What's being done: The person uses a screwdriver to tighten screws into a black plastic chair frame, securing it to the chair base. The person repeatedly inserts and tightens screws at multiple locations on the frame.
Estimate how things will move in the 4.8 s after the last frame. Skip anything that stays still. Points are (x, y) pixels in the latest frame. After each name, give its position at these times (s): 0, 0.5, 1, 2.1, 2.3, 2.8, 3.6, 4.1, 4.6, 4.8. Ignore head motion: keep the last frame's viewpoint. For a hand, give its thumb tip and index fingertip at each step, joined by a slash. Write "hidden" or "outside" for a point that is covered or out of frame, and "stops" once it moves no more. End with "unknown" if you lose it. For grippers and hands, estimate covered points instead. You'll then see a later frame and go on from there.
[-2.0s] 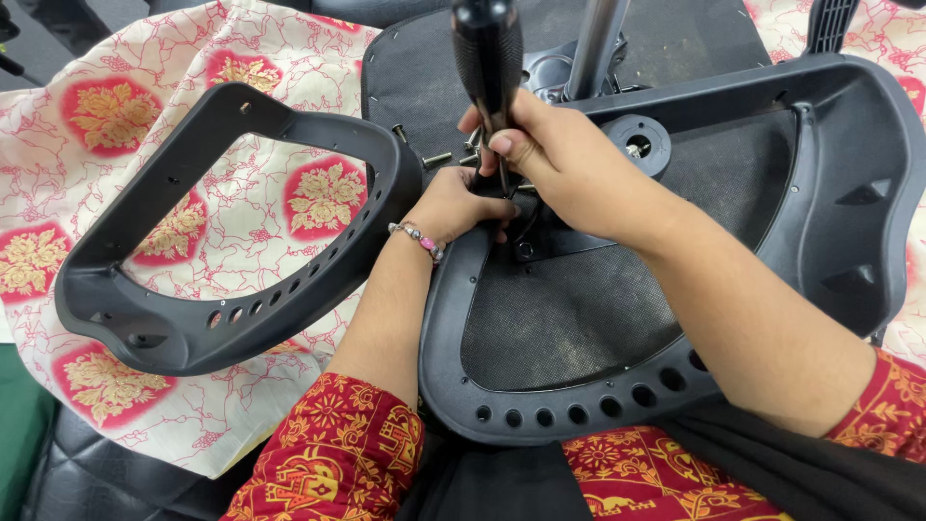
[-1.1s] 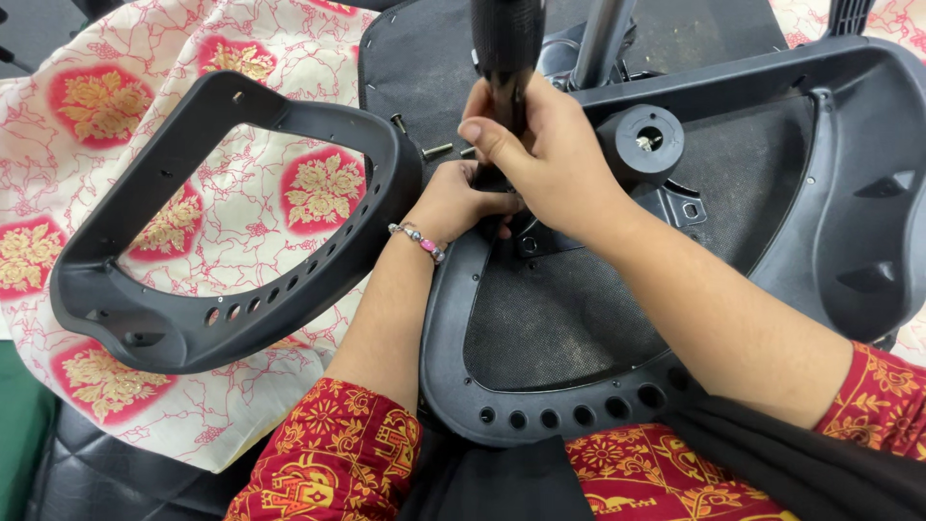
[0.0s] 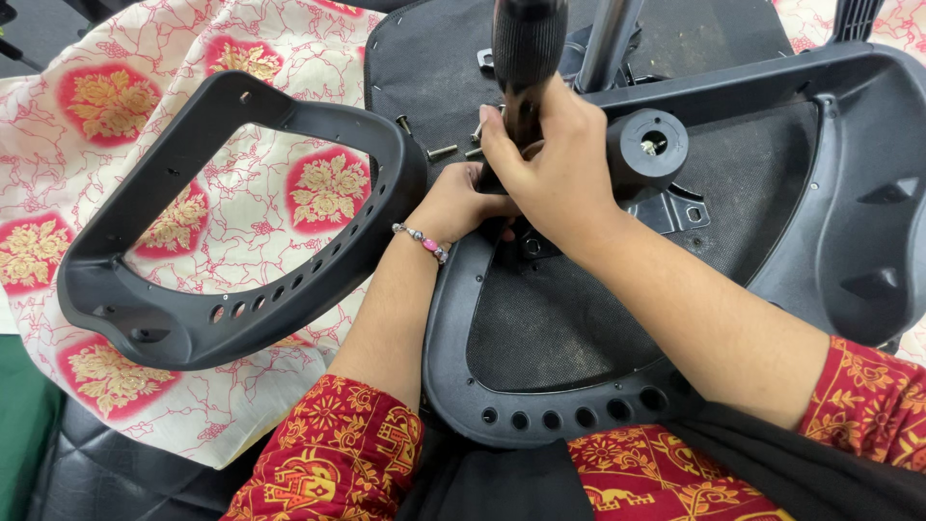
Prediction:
black-handled screwdriver: (527, 65) (516, 54) (501, 99) (544, 43) (538, 48) (573, 33) (511, 61) (470, 55) (463, 130) (435, 138)
black plastic armrest frame: (851, 239) (844, 231) (836, 232) (826, 228) (825, 233) (826, 228) (828, 223) (831, 218) (819, 214) (817, 207)
left hand: (524, 203)/(516, 197) (520, 202)/(508, 197) (516, 199)/(517, 182) (518, 205)/(509, 193) (518, 206)/(506, 196) (518, 195)/(507, 191) (517, 195)/(504, 187) (517, 192)/(511, 180) (512, 199)/(510, 176) (507, 193)/(505, 179)
right hand: (482, 108)/(506, 99) (503, 123)/(490, 112) (472, 129)/(501, 125) (511, 97)/(538, 34) (486, 104)/(559, 47) (497, 71)/outside (471, 79)/(508, 14) (436, 33)/(489, 7) (402, 153)/(432, 89) (423, 181)/(420, 109)

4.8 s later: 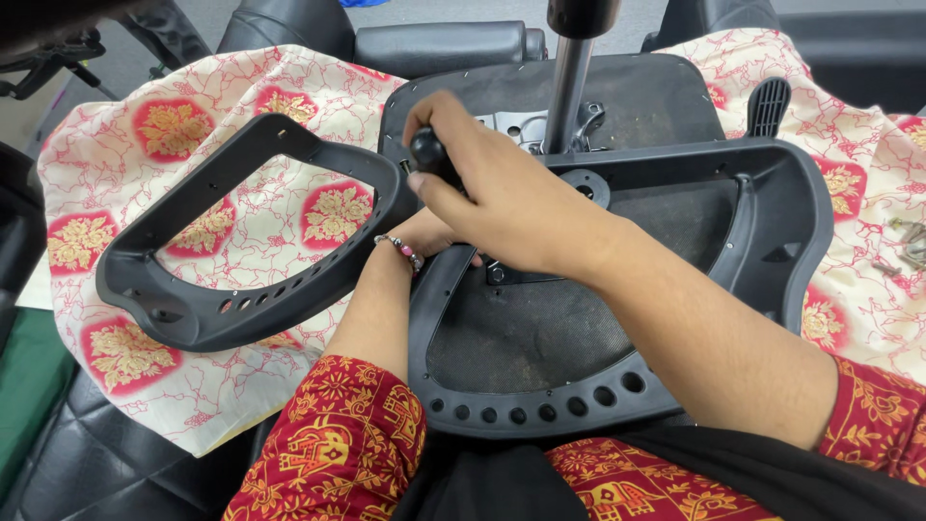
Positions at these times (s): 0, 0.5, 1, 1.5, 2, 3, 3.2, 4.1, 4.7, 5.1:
black-handled screwdriver: (433, 156) (434, 140) (459, 143) (456, 151) (441, 162) (547, 206) (569, 216) (660, 184) (599, 155) (583, 160)
black plastic armrest frame: (761, 268) (772, 271) (770, 285) (768, 282) (772, 283) (762, 293) (758, 277) (739, 206) (738, 204) (741, 197)
left hand: (501, 233)/(501, 223) (504, 240)/(508, 213) (497, 245)/(504, 197) (500, 244)/(500, 227) (489, 256)/(491, 231) (492, 242)/(493, 239) (484, 225)/(482, 224) (492, 225)/(491, 237) (475, 248)/(487, 245) (491, 240)/(490, 243)
right hand: (420, 185)/(426, 136) (404, 175)/(428, 106) (414, 165)/(456, 123) (404, 187)/(424, 149) (442, 204)/(428, 148) (518, 244)/(517, 227) (530, 256)/(529, 233) (603, 215)/(614, 185) (552, 211)/(567, 169) (541, 212)/(554, 173)

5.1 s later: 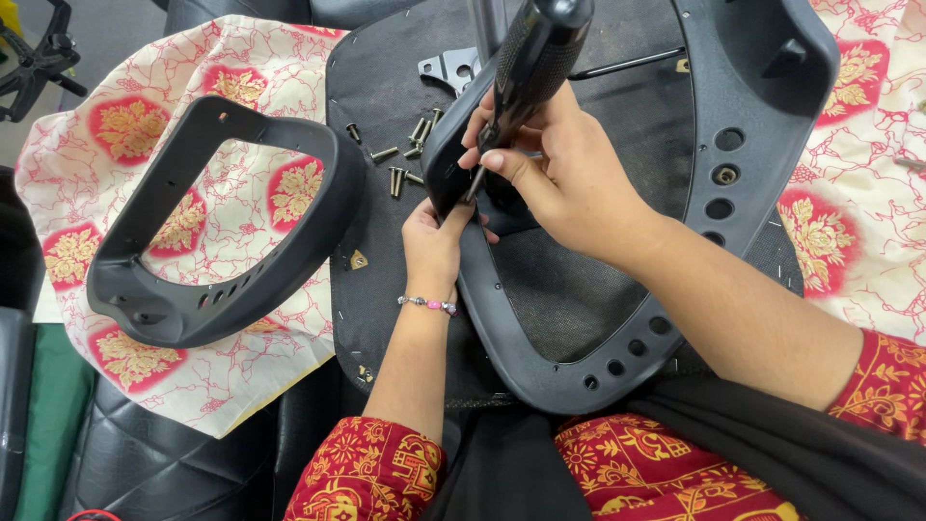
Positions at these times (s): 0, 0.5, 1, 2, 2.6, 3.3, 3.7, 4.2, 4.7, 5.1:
black-handled screwdriver: (527, 84) (514, 89) (475, 79) (444, 71) (433, 103) (474, 73) (466, 64) (470, 75) (441, 84) (425, 94)
black plastic armrest frame: (750, 98) (760, 104) (752, 89) (764, 84) (758, 81) (751, 91) (755, 97) stops
right hand: (491, 155)/(495, 105) (487, 159)/(495, 111) (456, 155)/(457, 82) (454, 146)/(419, 96) (455, 173)/(418, 130) (454, 144)/(456, 74) (448, 142)/(455, 75) (454, 147)/(465, 88) (441, 157)/(431, 88) (432, 160)/(419, 115)

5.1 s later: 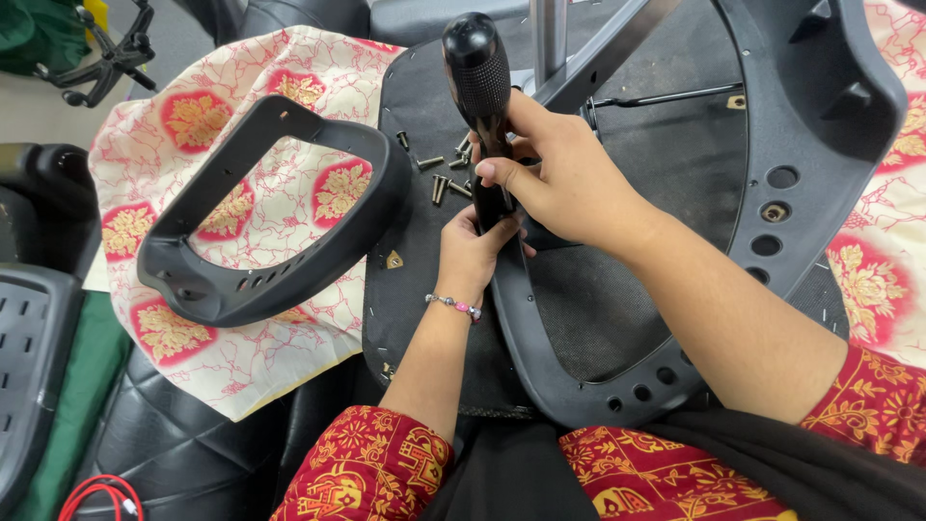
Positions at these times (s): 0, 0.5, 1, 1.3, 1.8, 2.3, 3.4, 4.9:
black-handled screwdriver: (483, 101) (474, 96) (544, 329) (544, 330) (571, 350) (586, 230) (605, 231) (605, 231)
black plastic armrest frame: (803, 133) (795, 130) (792, 129) (788, 134) (776, 134) (774, 135) (790, 113) (819, 107)
left hand: (521, 215)/(513, 217) (512, 215)/(509, 212) (506, 211)/(504, 211) (498, 206)/(500, 205) (495, 204)/(498, 210) (498, 204)/(501, 207) stops
right hand: (482, 164)/(476, 120) (473, 168)/(461, 134) (556, 306)/(522, 312) (561, 303)/(506, 305) (534, 319)/(553, 307) (605, 255)/(629, 217) (742, 370)/(821, 312) (725, 293)/(730, 231)

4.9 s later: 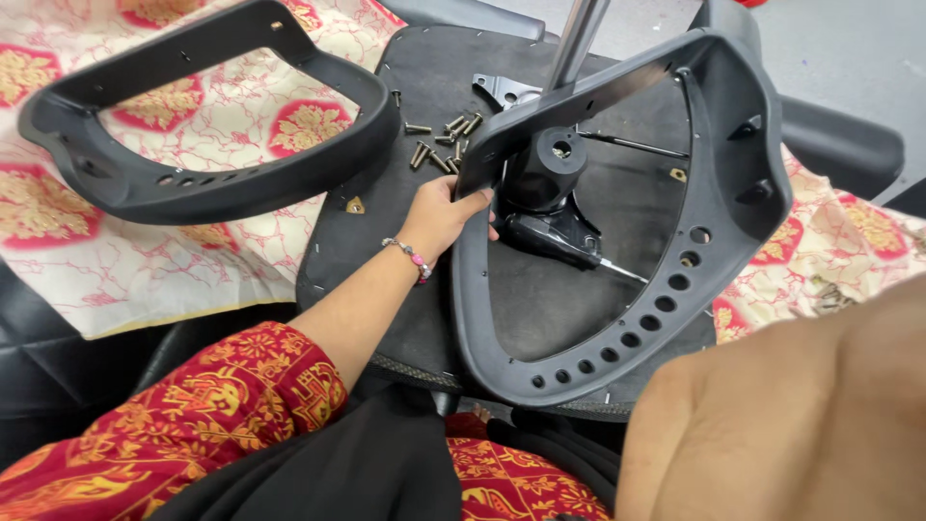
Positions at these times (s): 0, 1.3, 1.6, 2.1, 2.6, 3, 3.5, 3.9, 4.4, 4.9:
black-handled screwdriver: (561, 246) (558, 239) (560, 229) (610, 140) (591, 105) (583, 106) (573, 107) (538, 92) (572, 84) (565, 82)
right hand: (649, 293)/(661, 255) (580, 270)/(587, 238) (576, 260)/(584, 231) (551, 168)/(576, 151) (525, 137)/(554, 115) (522, 140)/(548, 117) (513, 142)/(541, 119) (494, 134)/(513, 108) (529, 105)/(541, 96) (516, 109)/(545, 86)

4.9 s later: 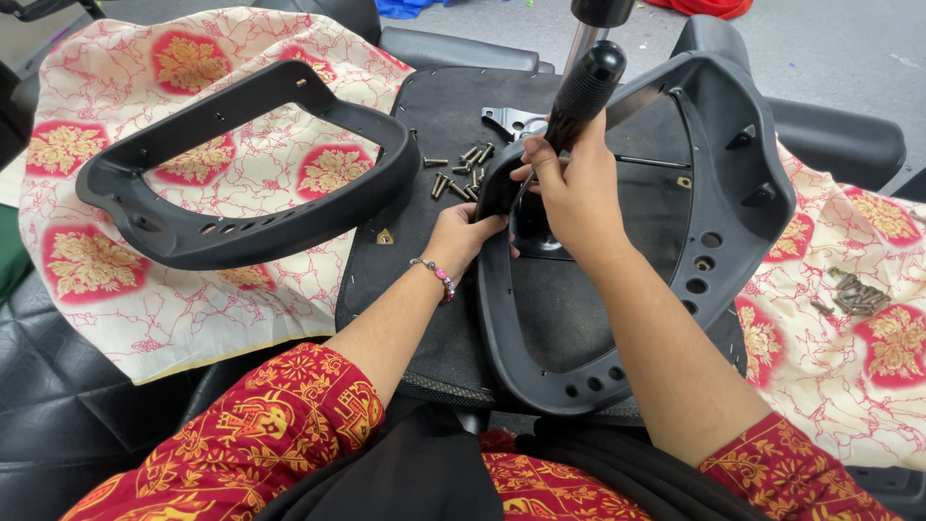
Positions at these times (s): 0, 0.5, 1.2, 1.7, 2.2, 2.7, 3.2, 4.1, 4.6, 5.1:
black-handled screwdriver: (574, 110) (574, 112) (527, 107) (532, 102) (555, 94) (546, 112) (573, 119) (555, 96) (514, 111) (537, 110)
right hand: (533, 138)/(556, 114) (531, 139)/(549, 123) (498, 146)/(507, 134) (505, 148)/(505, 139) (520, 134)/(531, 121) (512, 150)/(521, 132) (531, 141)/(544, 135) (516, 137)/(531, 120) (497, 160)/(497, 143) (509, 151)/(514, 138)

